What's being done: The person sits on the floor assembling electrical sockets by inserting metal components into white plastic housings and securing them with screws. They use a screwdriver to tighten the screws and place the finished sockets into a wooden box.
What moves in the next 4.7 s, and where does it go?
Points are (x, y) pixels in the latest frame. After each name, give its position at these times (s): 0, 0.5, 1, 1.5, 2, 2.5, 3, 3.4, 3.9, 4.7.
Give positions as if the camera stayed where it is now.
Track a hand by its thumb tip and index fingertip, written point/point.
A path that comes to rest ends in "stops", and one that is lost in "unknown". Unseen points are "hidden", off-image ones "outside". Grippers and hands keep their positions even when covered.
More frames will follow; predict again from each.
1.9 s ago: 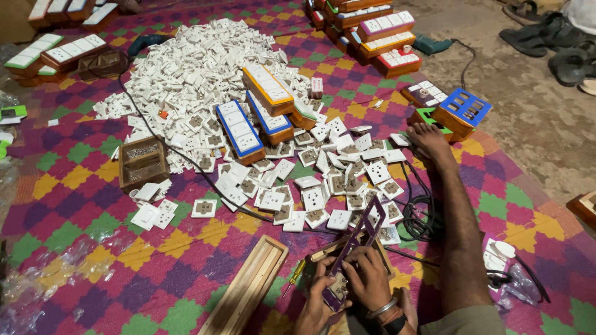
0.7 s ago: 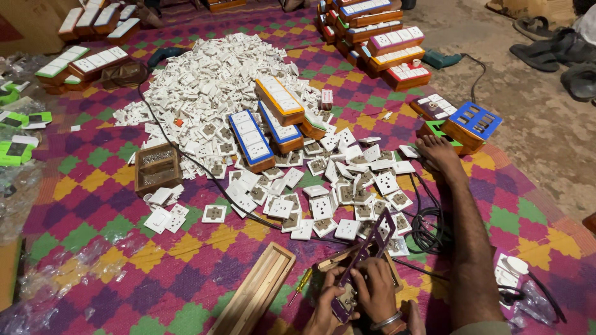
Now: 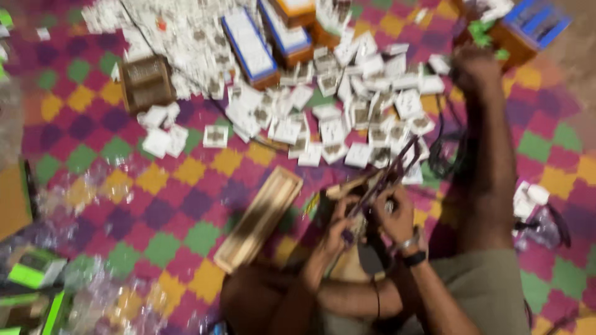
purple switchboard faceplate: (380, 188) (385, 187) (391, 187) (314, 173) (301, 165) (287, 160) (292, 159) (280, 162) (281, 164) (313, 177)
left hand: (353, 220)/(359, 198) (358, 229)/(363, 203) (364, 241)/(356, 198) (319, 203)/(283, 174) (309, 197)/(270, 174) (302, 191)/(259, 173) (305, 193)/(262, 172) (297, 190)/(254, 177) (295, 189)/(250, 173) (315, 208)/(284, 170)
right hand: (372, 201)/(382, 202) (394, 193)/(396, 196) (408, 187)/(402, 196) (389, 175)/(388, 174) (404, 164)/(406, 147) (361, 144)/(361, 135) (359, 152)/(367, 137) (362, 130)/(367, 123) (323, 111)/(323, 88) (367, 150)/(368, 142)

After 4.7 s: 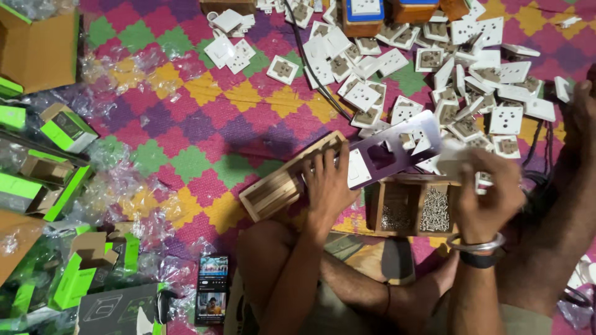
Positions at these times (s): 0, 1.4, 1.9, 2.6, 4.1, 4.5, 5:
purple switchboard faceplate: (371, 160) (383, 193) (385, 185) (377, 189) (379, 192) (384, 190) (384, 191)
white switch module: (453, 160) (394, 193) (388, 184) (388, 188) (395, 186) (400, 185) (394, 189)
left hand: (358, 191)/(343, 142) (381, 219)/(382, 164) (380, 209)/(375, 161) (378, 211)/(375, 162) (390, 215)/(385, 164) (397, 212)/(390, 166) (386, 215)/(374, 164)
right hand: (457, 158)/(464, 151) (446, 195)/(444, 186) (428, 221)/(430, 213) (422, 212)/(419, 205) (409, 196)/(405, 202) (413, 200)/(414, 208) (427, 220)/(432, 215)

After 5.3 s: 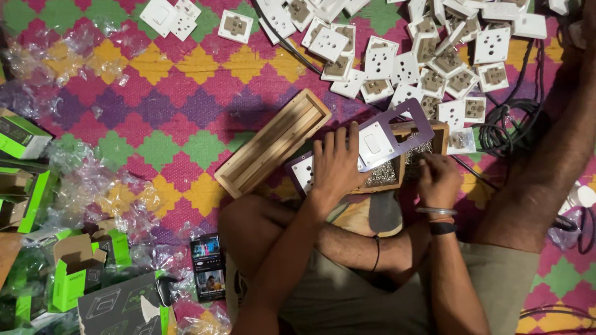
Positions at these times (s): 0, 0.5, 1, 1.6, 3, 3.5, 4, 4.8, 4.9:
purple switchboard faceplate: (361, 149) (364, 147) (369, 149) (372, 139) hidden (408, 118) (403, 136) (401, 141) (403, 142)
white switch module: (373, 144) (376, 142) (384, 145) (374, 138) hidden (428, 110) (414, 131) (420, 133) (424, 135)
left hand: (367, 173)/(352, 123) (368, 165)/(355, 122) (366, 175)/(360, 126) (364, 158)/(356, 119) unknown
right hand: (423, 162)/(425, 156) (381, 169)/(377, 163) (381, 163)/(395, 167) (440, 115)/(439, 116) unknown

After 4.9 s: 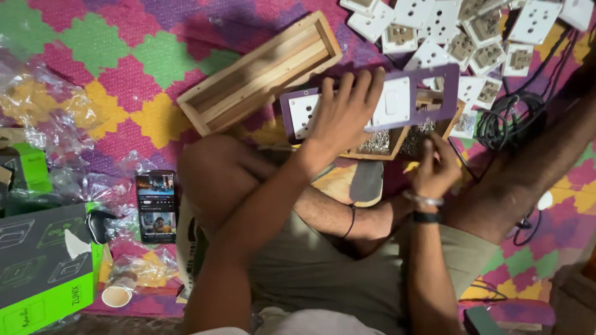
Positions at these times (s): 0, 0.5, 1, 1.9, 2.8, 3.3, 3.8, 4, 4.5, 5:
purple switchboard faceplate: (371, 104) (373, 122) (373, 120) (360, 103) (371, 116) (382, 120) (390, 121) (381, 123) (357, 103) (353, 109)
white switch module: (392, 101) (396, 125) (397, 124) (380, 100) (389, 122) (399, 117) (400, 110) (398, 110) (373, 84) (371, 90)
left hand: (363, 130)/(377, 68) (365, 127)/(388, 87) (364, 135)/(390, 89) (364, 132)/(361, 70) (363, 144)/(389, 79) (385, 155)/(386, 85) (380, 161)/(423, 113) (377, 152)/(412, 86) (348, 113)/(368, 114) (342, 108)/(371, 111)
right hand: (428, 140)/(434, 132) (423, 113)/(421, 109) (416, 111)/(429, 109) (422, 138)/(433, 125) (392, 104)/(399, 101) (448, 125)/(444, 119) (457, 96)/(448, 91) (455, 86)/(439, 81) (354, 135)/(356, 132) (385, 121)/(385, 111)

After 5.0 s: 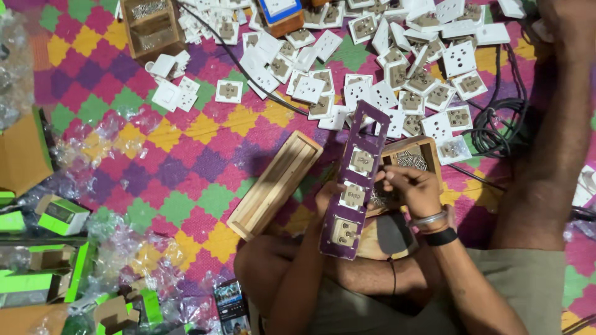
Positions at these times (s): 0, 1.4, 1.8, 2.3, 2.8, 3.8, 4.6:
purple switchboard faceplate: (355, 181) (356, 196) (352, 185) (353, 186) (361, 191) (371, 203) (374, 205)
white switch module: (361, 162) (363, 175) (359, 162) (359, 160) (371, 171) (380, 183) (385, 189)
left hand: (344, 185)/(372, 175) (339, 195)/(372, 191) (339, 188)/(370, 184) (347, 191)/(374, 190) (354, 195)/(374, 181) (369, 202)/(383, 175) (373, 211)/(384, 170)
right hand: (390, 177)/(387, 169) (393, 187)/(383, 176) (379, 195)/(377, 192) (373, 196)/(373, 194) (404, 171)/(404, 166) (389, 164)/(392, 162) (395, 168)/(399, 167)

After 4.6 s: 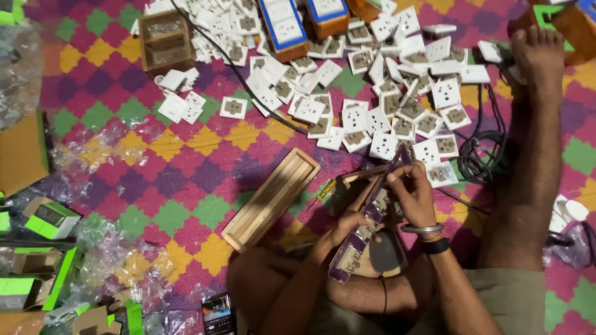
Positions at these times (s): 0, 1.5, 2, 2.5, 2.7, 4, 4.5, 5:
purple switchboard faceplate: (371, 214) (351, 182) (346, 180) (350, 178) (358, 182) (353, 181) (348, 184) (355, 188)
white switch module: (381, 198) (360, 162) (354, 159) (357, 162) (365, 165) (357, 162) (354, 166) (362, 171)
left hand: (369, 219)/(381, 181) (334, 196)/(347, 167) (330, 193)/(337, 163) (333, 195)/(341, 166) (340, 199)/(349, 170) (334, 196)/(347, 167) (334, 198)/(338, 169) (346, 203)/(348, 174)
right hand: (391, 179)/(395, 179) (375, 198)/(377, 193) (360, 210)/(365, 207) (379, 190)/(377, 188) (382, 182)/(379, 180) (380, 197)/(374, 182) (365, 218)/(365, 209) (378, 198)/(377, 192)

